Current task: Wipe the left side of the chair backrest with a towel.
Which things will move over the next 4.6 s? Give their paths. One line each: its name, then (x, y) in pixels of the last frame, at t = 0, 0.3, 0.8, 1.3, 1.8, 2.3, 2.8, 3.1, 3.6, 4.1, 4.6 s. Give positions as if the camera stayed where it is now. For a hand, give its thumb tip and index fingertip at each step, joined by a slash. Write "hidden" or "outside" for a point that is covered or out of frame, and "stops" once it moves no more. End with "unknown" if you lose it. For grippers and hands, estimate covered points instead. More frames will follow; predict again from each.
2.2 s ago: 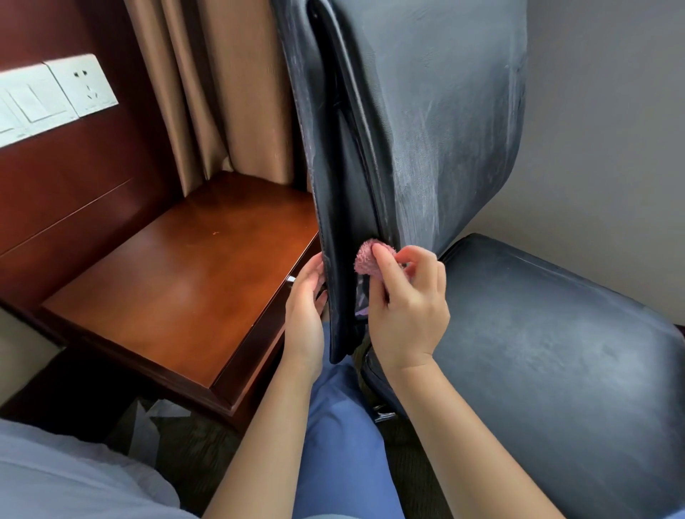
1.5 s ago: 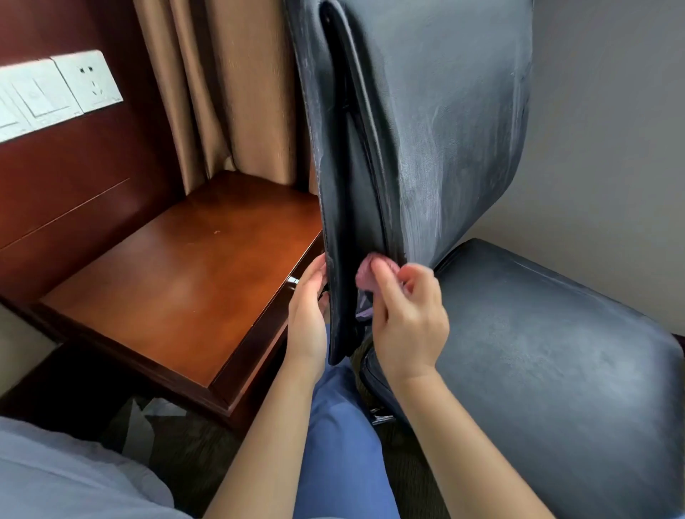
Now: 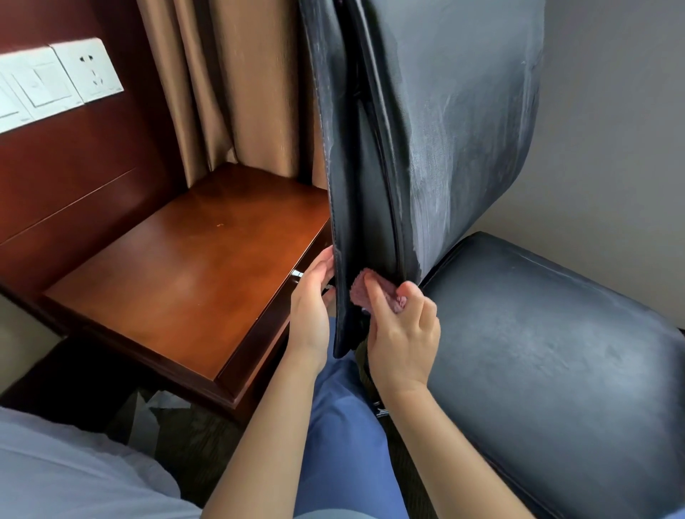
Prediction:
small pink towel: (371, 291) (391, 283) (374, 310) (367, 327) (356, 329) (360, 314) (352, 314) (360, 275) (351, 234) (352, 232) (350, 271)
left hand: (323, 261)/(345, 242) (323, 264)/(344, 242) (328, 264)/(346, 241) (329, 269)/(348, 247) (326, 271)/(352, 250) (331, 272)/(345, 256) (322, 270)/(344, 258) (325, 267)/(347, 255) (327, 243)/(351, 233) (318, 222)/(350, 213) (320, 232)/(347, 214)
right hand: (389, 310)/(377, 278) (407, 296)/(400, 262) (392, 334)/(384, 299) (384, 346)/(375, 321) (369, 370)/(360, 331) (374, 317)/(372, 308) (364, 340)/(357, 323) (368, 277)/(363, 267) (359, 254)/(356, 234) (360, 253)/(356, 235) (358, 290)/(354, 267)

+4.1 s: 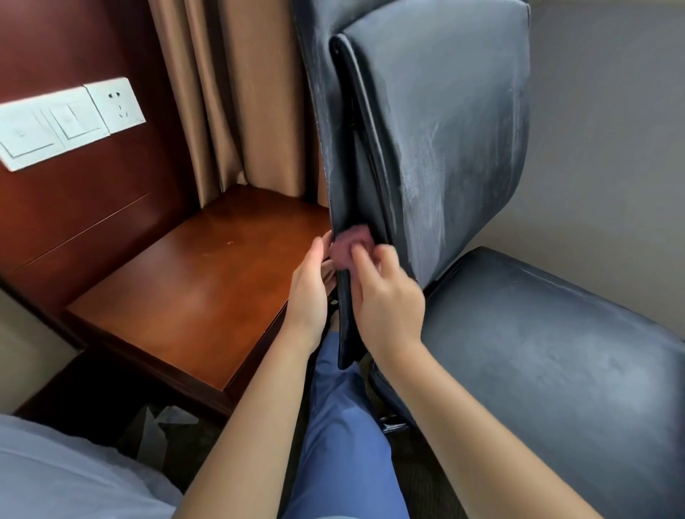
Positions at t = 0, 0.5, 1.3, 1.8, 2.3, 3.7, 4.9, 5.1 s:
small pink towel: (352, 247) (352, 283) (352, 166) (351, 125) (349, 113) (360, 273) (348, 321) (337, 304)
left hand: (321, 239)/(350, 230) (323, 248)/(348, 231) (314, 183)/(348, 170) (306, 160)/(338, 140) (306, 159)/(340, 142) (322, 229)/(346, 209) (333, 265)/(344, 249) (324, 261)/(349, 254)
right hand: (360, 267)/(357, 251) (359, 301)/(356, 281) (365, 176)/(353, 141) (361, 136)/(349, 115) (365, 125)/(350, 110) (374, 281)/(356, 268) (359, 324)/(346, 318) (343, 297)/(337, 294)

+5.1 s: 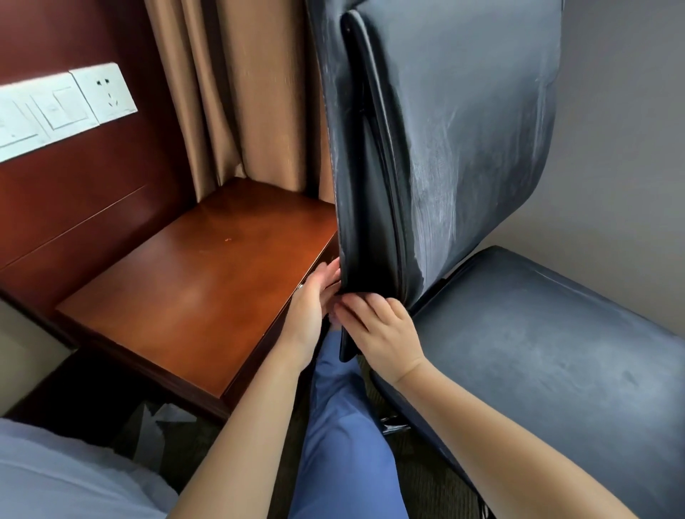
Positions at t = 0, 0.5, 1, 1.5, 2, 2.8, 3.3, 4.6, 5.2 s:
small pink towel: (340, 310) (346, 298) (331, 252) (318, 166) (314, 77) (309, 69) outside (361, 111) (386, 197)
left hand: (327, 265)/(354, 258) (307, 234)/(343, 228) (297, 203)/(333, 198) (289, 150)/(332, 142) (291, 112)/(330, 107) (286, 85)/(328, 77) (290, 71)/(330, 59) (308, 154)/(344, 140) (318, 221)/(346, 204)
right hand: (347, 304)/(340, 300) (357, 304)/(343, 291) (336, 259)/(327, 253) (345, 175)/(321, 161) (339, 84)/(313, 64) (334, 75)/(307, 53) outside (395, 117)/(361, 104) (412, 206)/(384, 186)

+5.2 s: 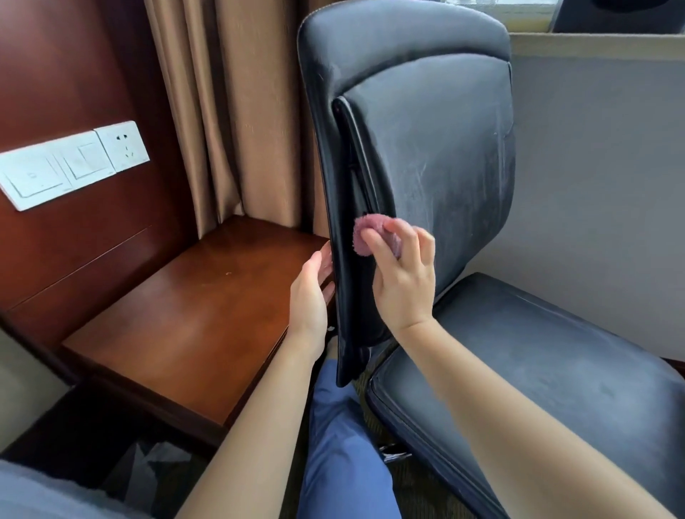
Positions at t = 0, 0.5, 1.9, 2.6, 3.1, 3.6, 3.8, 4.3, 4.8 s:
small pink towel: (372, 234) (373, 278) (344, 324) (338, 302) (361, 344) (465, 360) (518, 358) (536, 372) (519, 368)
left hand: (316, 255)/(339, 240) (314, 282)/(339, 278) (321, 301)/(347, 296) (318, 297)/(340, 293) (340, 335)/(349, 323) (467, 356)/(478, 355) (503, 343)/(524, 349) (515, 345)/(520, 347) (493, 364)/(495, 355)
right hand: (395, 241)/(371, 225) (382, 281)/(363, 270) (352, 333)/(340, 320) (347, 307)/(335, 299) (389, 353)/(366, 336) (496, 368)/(479, 353) (530, 375)/(534, 336) (556, 387)/(549, 373) (527, 393)/(536, 361)

